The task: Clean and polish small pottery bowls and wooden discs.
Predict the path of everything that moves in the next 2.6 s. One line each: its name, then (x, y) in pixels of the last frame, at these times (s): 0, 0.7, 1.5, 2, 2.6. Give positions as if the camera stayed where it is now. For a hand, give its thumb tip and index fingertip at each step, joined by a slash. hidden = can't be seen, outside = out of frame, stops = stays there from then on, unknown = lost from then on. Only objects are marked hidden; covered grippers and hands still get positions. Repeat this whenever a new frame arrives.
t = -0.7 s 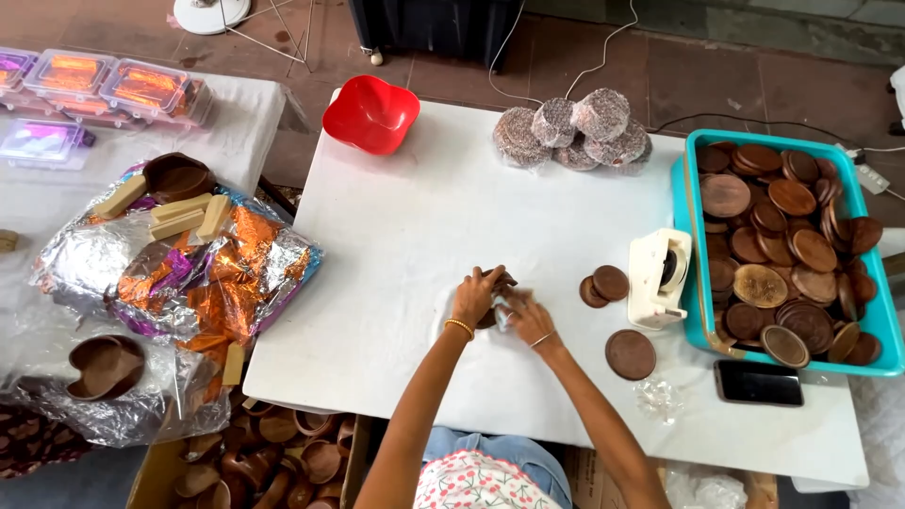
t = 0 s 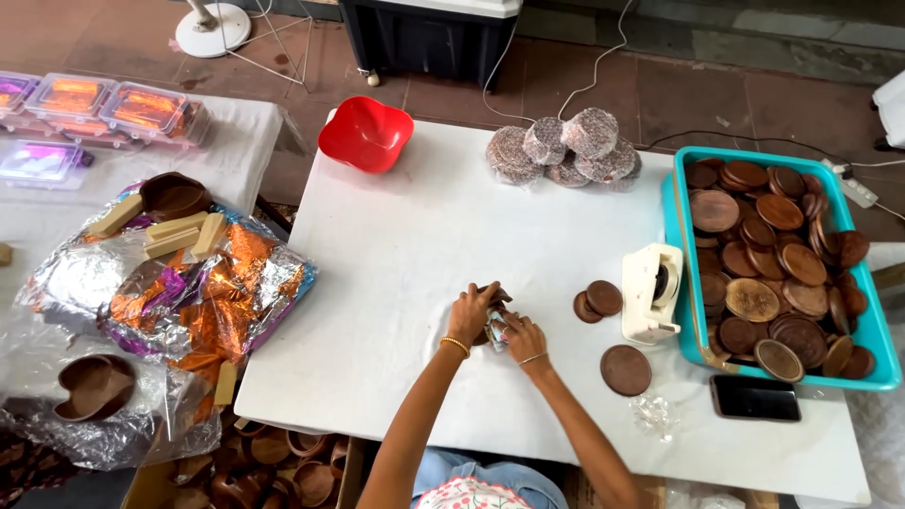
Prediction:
dark brown pottery bowl: (488, 312) (491, 313) (468, 299) (460, 306) (481, 303)
small patterned polishing cloth: (499, 328) (483, 350) (474, 315) (482, 309) (504, 304)
left hand: (492, 305)/(497, 281) (484, 308)/(503, 283) (466, 323)/(435, 293) (444, 315)/(432, 303) (480, 330)/(451, 296)
right hand: (502, 334)/(490, 320) (483, 341)/(483, 331) (478, 336)/(468, 323) (496, 327)/(478, 319) (503, 325)/(492, 315)

